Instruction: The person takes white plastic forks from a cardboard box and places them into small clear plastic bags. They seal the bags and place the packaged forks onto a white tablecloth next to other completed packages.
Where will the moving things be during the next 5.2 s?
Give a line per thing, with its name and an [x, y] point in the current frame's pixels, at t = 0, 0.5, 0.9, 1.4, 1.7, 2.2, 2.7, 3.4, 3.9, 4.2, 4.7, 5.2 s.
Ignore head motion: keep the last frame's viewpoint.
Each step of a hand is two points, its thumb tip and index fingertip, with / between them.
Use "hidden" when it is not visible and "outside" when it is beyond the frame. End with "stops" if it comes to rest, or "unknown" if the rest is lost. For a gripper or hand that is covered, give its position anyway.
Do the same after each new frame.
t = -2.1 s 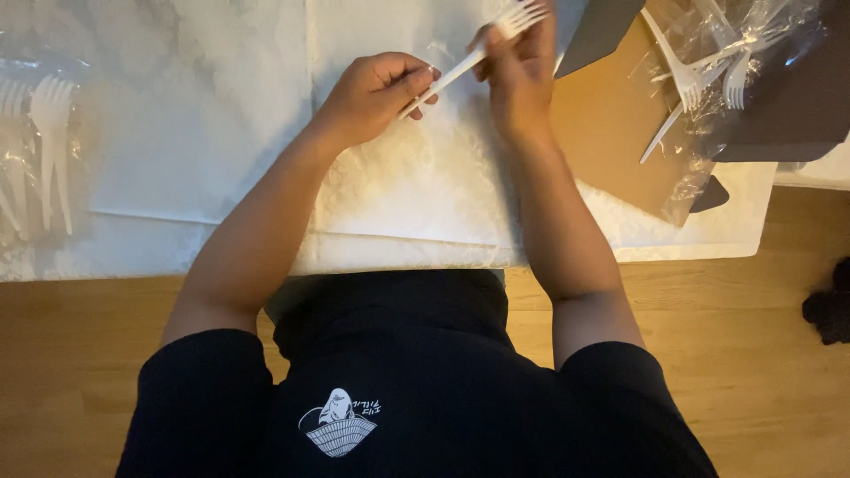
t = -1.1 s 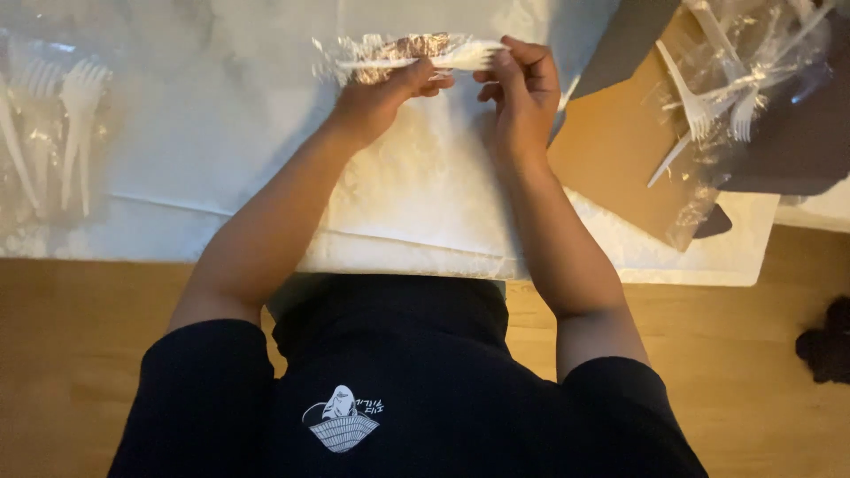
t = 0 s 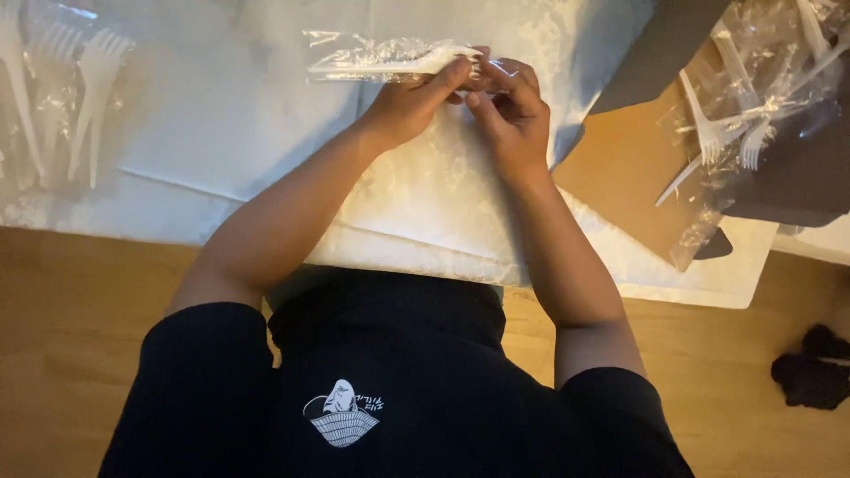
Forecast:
white plastic fork: [396, 66] [406, 44] [425, 65] [463, 148] [462, 119] [436, 137] [445, 144] [455, 155] [448, 145] [456, 157] stops
small clear plastic bag: [402, 60] [431, 39] [453, 60] [460, 144] [457, 122] [435, 126] [437, 149] [452, 148] [440, 148] [450, 162] [447, 157] [447, 146]
left hand: [460, 64]/[486, 57] [444, 41]/[466, 28] [464, 68]/[478, 48] [486, 121]/[470, 124] [473, 80]/[452, 98] [460, 67]/[449, 86] [468, 89]/[454, 108] [473, 83]/[477, 88] [462, 67]/[452, 85] [467, 77]/[461, 94] [471, 78]/[460, 95] [480, 75]/[466, 53]
right hand: [474, 97]/[486, 68] [524, 66]/[520, 66] [509, 73]/[496, 73] [519, 70]/[501, 84] [483, 91]/[497, 50] [477, 96]/[493, 53] [504, 93]/[487, 87] [479, 88]/[478, 89] [497, 76]/[489, 66] [481, 85]/[478, 86] [484, 88]/[481, 87] [490, 78]/[488, 76]

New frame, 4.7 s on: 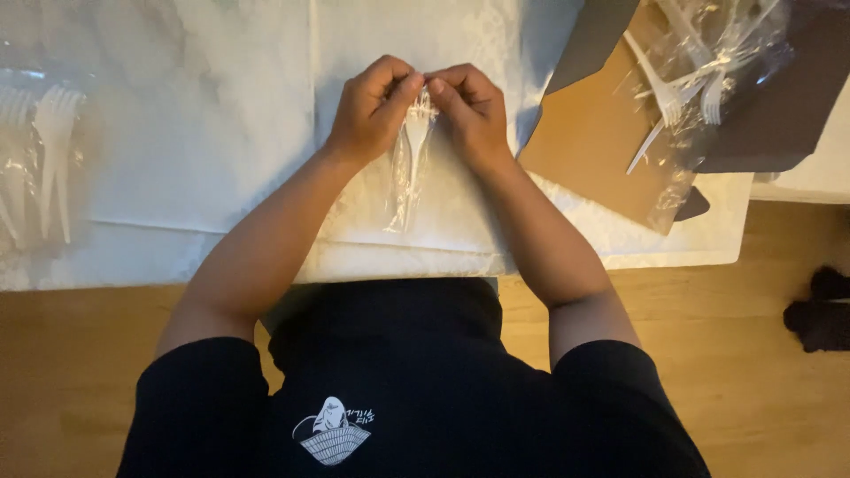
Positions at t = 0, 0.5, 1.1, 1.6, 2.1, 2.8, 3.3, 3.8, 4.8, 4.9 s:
white plastic fork: [413, 159] [413, 154] [391, 140] [403, 153] [399, 131] hidden hidden hidden hidden hidden
small clear plastic bag: [409, 159] [407, 148] [388, 138] [400, 153] [396, 131] hidden hidden hidden hidden hidden
left hand: [417, 78]/[411, 97] [426, 74]/[408, 55] [406, 65]/[409, 77] [414, 66]/[415, 80] [399, 52]/[403, 51] outside unknown
right hand: [433, 86]/[431, 85] [438, 75]/[437, 74] [433, 82]/[443, 43] [429, 70]/[428, 80] [426, 40]/[434, 58] [477, 14]/[466, 34] [478, 70]/[482, 81] [534, 162]/[537, 160] [622, 150]/[631, 142] [622, 145]/[632, 133]

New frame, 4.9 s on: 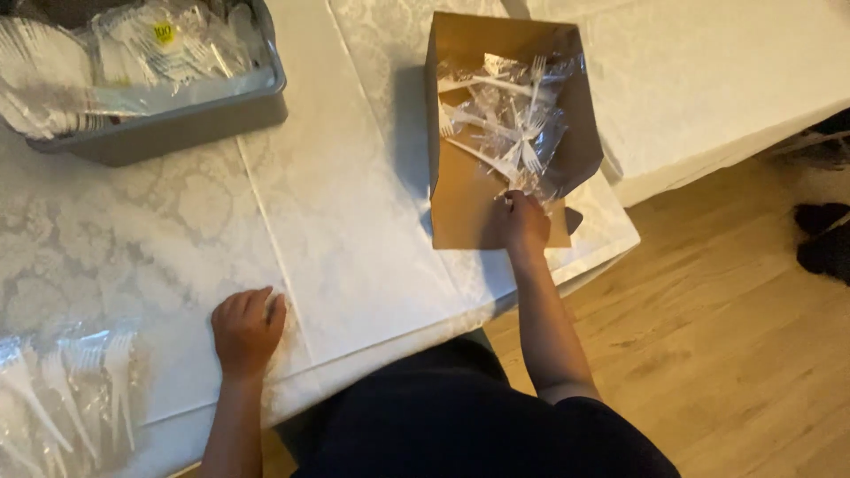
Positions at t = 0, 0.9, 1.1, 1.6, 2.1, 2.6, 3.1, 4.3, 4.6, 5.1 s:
small clear plastic bag: hidden hidden [549, 111] [379, 329] [364, 317] [341, 318] [335, 246] [352, 319] [355, 339] [360, 297]
left hand: [279, 298]/[270, 292] [272, 300]/[270, 297] [272, 302]/[267, 296] [322, 266]/[339, 255] [332, 279]/[353, 273] [259, 289]/[276, 276] [351, 286]/[372, 302] [347, 286]/[360, 290] [367, 304]/[375, 317] [367, 304]/[365, 290]
right hand: [507, 208]/[511, 197] [519, 141]/[515, 133] [541, 131]/[537, 116] [374, 310]/[365, 319] [372, 316]/[361, 314] [386, 333]/[378, 334] [377, 311]/[379, 305] [384, 310]/[378, 284] [370, 287]/[368, 280] [367, 291]/[372, 283]

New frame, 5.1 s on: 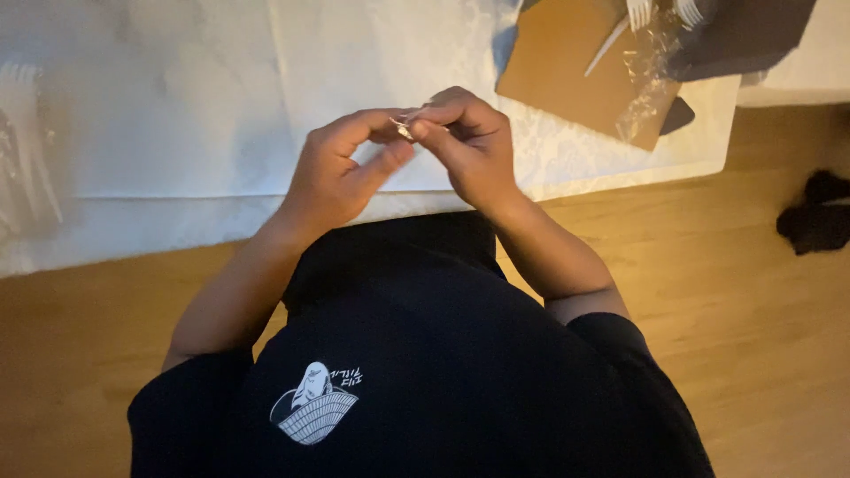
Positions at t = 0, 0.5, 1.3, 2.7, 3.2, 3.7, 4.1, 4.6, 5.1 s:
white plastic fork: [636, 7] [588, 10] [485, 18] [484, 137] [460, 131] [474, 144] [441, 168] hidden hidden
small clear plastic bag: [402, 133] [354, 130] [340, 148] [324, 168] [316, 171] [324, 179] [328, 188] [337, 169] [355, 167]
left hand: [414, 148]/[413, 124] [353, 131]/[357, 133] [323, 137]/[311, 139] [340, 172]/[332, 168] [331, 179]/[333, 158] [349, 190]/[343, 158] [355, 194]/[358, 172] [353, 171]/[357, 149] [371, 173]/[369, 149]

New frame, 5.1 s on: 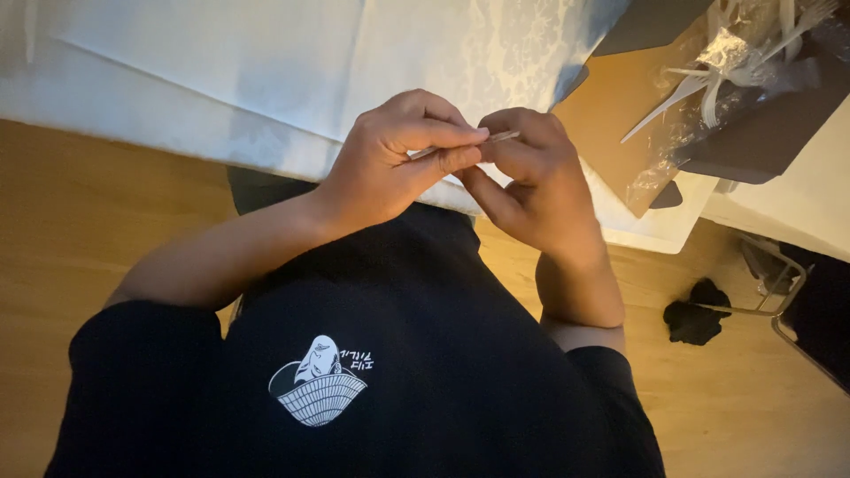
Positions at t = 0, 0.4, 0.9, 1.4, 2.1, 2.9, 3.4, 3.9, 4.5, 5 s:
white plastic fork: hidden hidden [423, 197] [423, 185] [389, 211] hidden hidden hidden hidden hidden
small clear plastic bag: [458, 143] [456, 143] [423, 199] [418, 199] [390, 218] hidden hidden hidden hidden hidden
white plastic fork: hidden hidden hidden hidden hidden hidden hidden hidden outside [686, 16]
left hand: [474, 156]/[487, 132] [468, 145]/[471, 145] [462, 110]/[469, 120] [472, 124]/[476, 115] [479, 154]/[492, 155] [367, 135]/[378, 106] unknown
right hand: [462, 160]/[465, 154] [487, 140]/[494, 143] [523, 121]/[499, 114] [492, 110]/[490, 105] [485, 187]/[486, 166] [462, 127]/[464, 108] [594, 141]/[610, 133] [688, 68]/[713, 63] outside [734, 88]/[766, 72]

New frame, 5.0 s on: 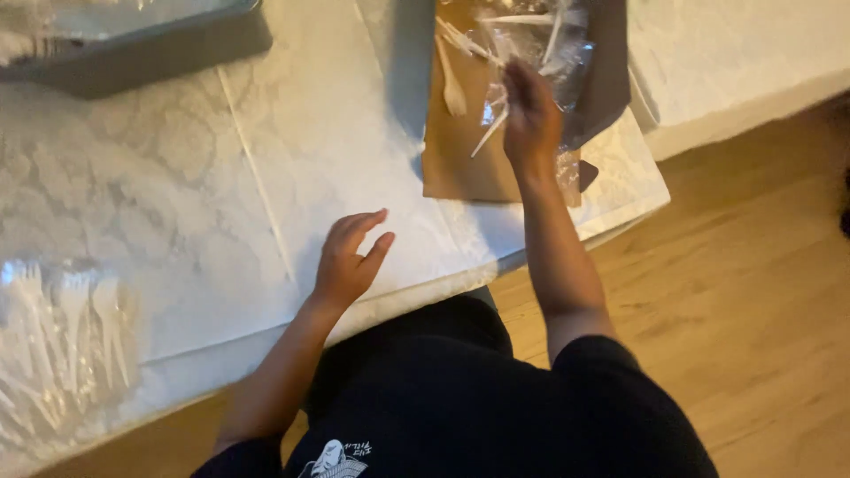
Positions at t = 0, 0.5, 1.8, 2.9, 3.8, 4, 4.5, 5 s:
small clear plastic bag: [495, 96] [330, 178] [349, 239] [341, 271] [339, 264] [286, 235] [320, 253] [295, 227]
left hand: [391, 235]/[386, 211] [356, 189]/[381, 173] [340, 225]/[369, 203] [331, 234]/[361, 226] [337, 244]/[360, 235] [331, 246]/[360, 223] [281, 221]/[316, 211] [298, 231]/[332, 204]
right hand: [509, 89]/[512, 68] [392, 272]/[380, 277] [364, 271]/[360, 264] [367, 284]/[380, 300] [349, 306]/[344, 293] [362, 284]/[374, 248] [379, 281]/[385, 297] [381, 269]/[356, 254]

